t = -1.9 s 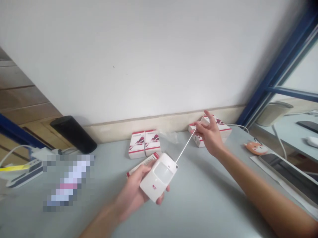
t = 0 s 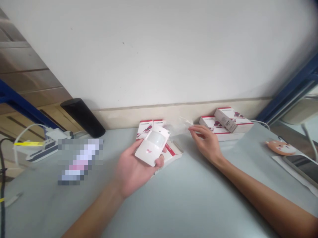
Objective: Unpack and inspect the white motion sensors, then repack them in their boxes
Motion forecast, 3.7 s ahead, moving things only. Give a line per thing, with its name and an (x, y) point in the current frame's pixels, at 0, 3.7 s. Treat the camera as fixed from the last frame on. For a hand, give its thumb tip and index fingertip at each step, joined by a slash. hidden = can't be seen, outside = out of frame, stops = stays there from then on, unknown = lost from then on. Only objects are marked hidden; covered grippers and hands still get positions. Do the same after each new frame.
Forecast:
white motion sensor: (152, 146) (180, 165)
left hand: (146, 141)/(155, 134) (169, 159)/(179, 161)

